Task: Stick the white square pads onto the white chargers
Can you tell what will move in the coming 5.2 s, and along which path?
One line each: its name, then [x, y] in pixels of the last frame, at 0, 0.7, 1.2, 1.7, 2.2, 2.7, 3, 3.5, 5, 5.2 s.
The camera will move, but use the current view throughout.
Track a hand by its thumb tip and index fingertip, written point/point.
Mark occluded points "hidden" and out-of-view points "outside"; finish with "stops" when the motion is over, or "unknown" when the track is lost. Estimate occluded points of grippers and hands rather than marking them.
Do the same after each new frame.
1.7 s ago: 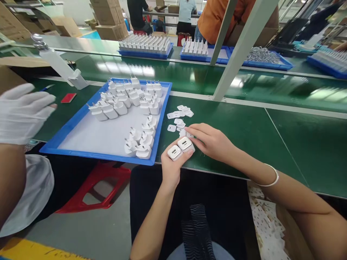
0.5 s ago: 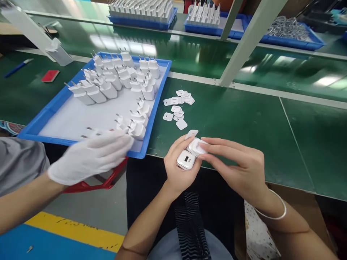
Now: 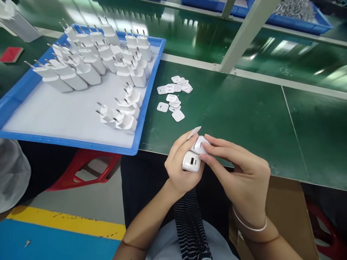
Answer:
pair of white chargers: [195, 155] [196, 156] [197, 156] [193, 157] [191, 157] [187, 163] [190, 163] [199, 165] stops
white square pad: [202, 145] [202, 145] [203, 146] [201, 148] [199, 148] [198, 162] [201, 162] [208, 153] stops
white square pad: [194, 132] [194, 133] [194, 134] [193, 135] [192, 133] [203, 150] [207, 143] [206, 171] [197, 173] [197, 173]
left hand: [205, 152]/[201, 137] [204, 153]/[199, 138] [203, 152]/[200, 139] [203, 153]/[197, 140] [202, 154]/[198, 139] [202, 181]/[202, 156] [205, 179]/[207, 155] [210, 170]/[211, 148] [211, 176]/[213, 151] [211, 173]/[212, 151]
right hand: [204, 156]/[203, 148] [204, 156]/[203, 147] [205, 156]/[201, 151] [198, 152]/[202, 143] [192, 150]/[206, 148] [212, 156]/[196, 151] [215, 147]/[201, 142] [204, 181]/[210, 167] [200, 179]/[200, 169] [200, 182]/[201, 169]

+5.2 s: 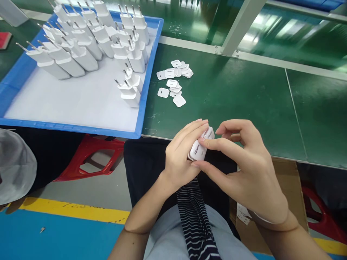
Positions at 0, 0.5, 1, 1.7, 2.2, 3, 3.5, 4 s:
pair of white chargers: [202, 144] [200, 144] [198, 146] [205, 148] [203, 147] [124, 117] [121, 115] hidden
white square pad: [208, 134] [210, 137] [208, 140] [214, 141] [210, 141] hidden hidden hidden
white square pad: [198, 151] [193, 149] [189, 150] [197, 154] [197, 153] hidden hidden hidden
left hand: [212, 150]/[213, 129] [215, 148]/[214, 128] [209, 147]/[211, 129] [210, 149]/[216, 132] [210, 152]/[213, 132] [101, 135]/[109, 132] [112, 130]/[107, 120] [89, 123]/[106, 110]
right hand: [201, 159]/[202, 146] [200, 149]/[206, 109] [193, 152]/[203, 110] [197, 150]/[206, 123] [186, 159]/[203, 125] [179, 154]/[179, 131] [174, 148]/[169, 132] [112, 126]/[116, 113]

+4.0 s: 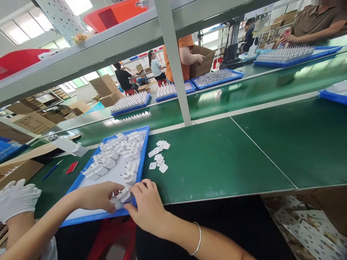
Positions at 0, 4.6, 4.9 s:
pair of white chargers: hidden [320, 122] [225, 171]
left hand: [112, 208]/[124, 193] [198, 178]/[195, 164] [238, 195]/[212, 164]
right hand: [125, 206]/[128, 194] [339, 122]/[318, 116] [231, 191]/[230, 157]

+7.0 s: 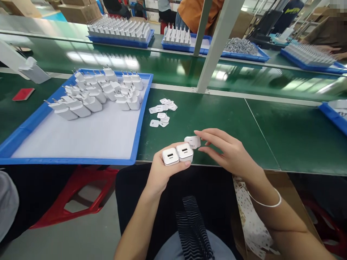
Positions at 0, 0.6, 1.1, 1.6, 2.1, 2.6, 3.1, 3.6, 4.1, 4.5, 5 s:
pair of white chargers: [178, 154] [182, 156] [190, 159] [188, 160] [188, 160] [188, 162] [187, 163] [186, 160] [187, 157] stops
white square pad: [195, 142] [203, 139] [196, 153] [194, 153] [194, 153] [193, 154] [193, 156] [197, 148] [194, 151] stops
right hand: [201, 149]/[193, 133] [205, 145]/[203, 136] [194, 162]/[200, 157] [194, 161]/[197, 155] [193, 162]/[197, 155] [191, 164]/[198, 159] [191, 165]/[202, 161] [196, 157]/[198, 149] [194, 159]/[197, 150] [195, 159]/[196, 153] [193, 158]/[196, 153]

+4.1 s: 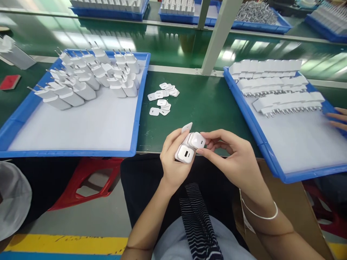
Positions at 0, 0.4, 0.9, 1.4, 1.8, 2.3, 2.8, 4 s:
pair of white chargers: [190, 148] [190, 148] [190, 148] [189, 148] [188, 149] [188, 149] [186, 150] [183, 150]
white square pad: [198, 141] [196, 141] [196, 141] [195, 141] [195, 143] [195, 143] [193, 145] [191, 146]
left hand: [197, 148]/[190, 132] [198, 148]/[191, 133] [197, 148]/[192, 133] [198, 148]/[192, 132] [199, 148]/[193, 133] [199, 149]/[194, 133] [199, 151]/[196, 135] [199, 156]/[195, 138]
right hand: [198, 150]/[201, 140] [198, 150]/[200, 143] [196, 149]/[199, 143] [194, 153]/[198, 140] [195, 148]/[197, 135] [194, 147]/[192, 138] [196, 145]/[194, 136] [205, 136]/[207, 129]

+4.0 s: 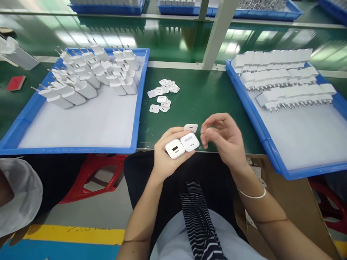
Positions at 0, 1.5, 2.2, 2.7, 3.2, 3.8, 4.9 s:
pair of white chargers: [182, 146] [192, 148] [190, 148] [197, 158] stops
white square pad: [190, 142] [199, 140] [197, 142] [206, 158] stops
white square pad: [191, 128] [191, 155] [184, 152] [189, 160] [191, 162] [192, 162] [190, 159]
white square pad: hidden [195, 127] [196, 129] [205, 140] hidden hidden hidden
left hand: [198, 152]/[194, 134] [200, 150]/[200, 133] [205, 153]/[201, 134] [210, 176]/[209, 147] [212, 176]/[211, 152] [213, 168]/[215, 153] [210, 167]/[212, 148]
right hand: [204, 132]/[206, 125] [191, 162]/[195, 156] [189, 162]/[190, 145] [192, 162]/[186, 154] [193, 166]/[187, 156] [193, 163]/[191, 150] [191, 150]/[190, 144]

